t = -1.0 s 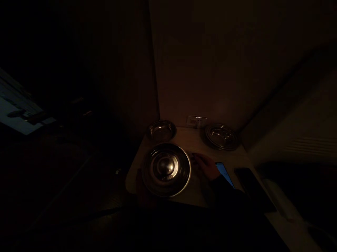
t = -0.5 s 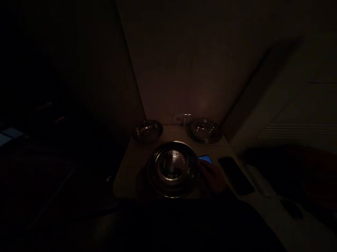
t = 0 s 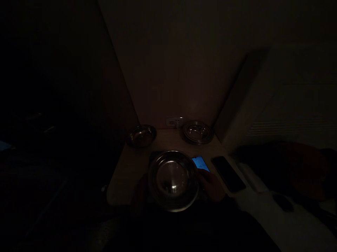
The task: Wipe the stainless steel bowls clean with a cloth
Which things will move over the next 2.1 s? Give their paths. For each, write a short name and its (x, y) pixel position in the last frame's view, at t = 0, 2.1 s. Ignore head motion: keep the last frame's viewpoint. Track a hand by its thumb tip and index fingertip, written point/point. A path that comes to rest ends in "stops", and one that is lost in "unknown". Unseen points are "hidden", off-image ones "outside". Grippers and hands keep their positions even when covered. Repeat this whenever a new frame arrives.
stainless steel bowl: (173, 181) (172, 149)
right hand: (195, 171)/(191, 170) (186, 142)/(186, 140)

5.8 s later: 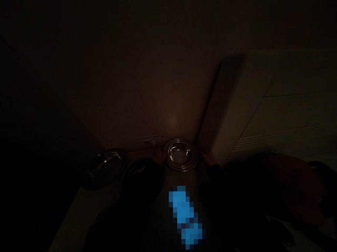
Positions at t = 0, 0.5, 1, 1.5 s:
stack of stainless steel bowls: (181, 154) (183, 154) (180, 156) (174, 160)
left hand: (169, 149)/(169, 149) (171, 151)/(169, 148) (167, 155)/(165, 150) (158, 159)/(157, 155)
right hand: (196, 148)/(196, 146) (200, 148)/(199, 146) (197, 153)/(197, 149) (191, 157)/(190, 150)

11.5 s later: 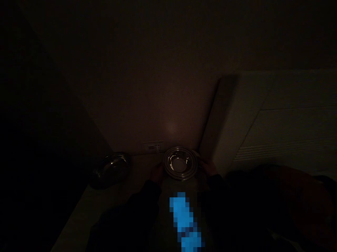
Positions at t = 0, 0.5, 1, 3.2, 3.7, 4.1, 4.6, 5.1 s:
green cloth: hidden hidden hidden (122, 244) outside (121, 226) (116, 241) (126, 235)
left hand: (166, 161)/(169, 163) (166, 159)/(168, 161) (154, 168)/(156, 166) unknown
right hand: (196, 156)/(196, 154) (196, 155)/(196, 154) (201, 159)/(200, 157) (135, 216)/(136, 201) (124, 240)/(129, 216) (116, 226)/(124, 220) (118, 229)/(129, 222) (116, 229)/(131, 217)

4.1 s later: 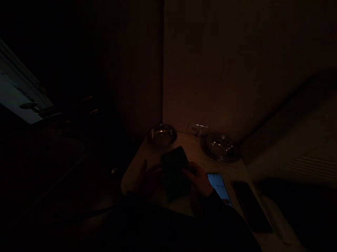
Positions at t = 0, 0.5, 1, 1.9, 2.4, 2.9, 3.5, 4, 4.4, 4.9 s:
green cloth: (175, 172) (171, 179) (178, 180) (173, 188) (174, 178) (175, 173) (174, 177) stops
left hand: (155, 159)/(162, 166) (158, 167)/(159, 164) (167, 170)/(169, 170) (171, 183)/(170, 177) unknown
right hand: (180, 169)/(181, 169) (182, 170)/(185, 171) (180, 170)/(187, 169) (182, 184)/(182, 179) (178, 176)/(182, 161) (183, 174)/(187, 166) (178, 178)/(180, 173) (179, 175)/(180, 168) (180, 175)/(177, 171) (179, 177)/(178, 172)

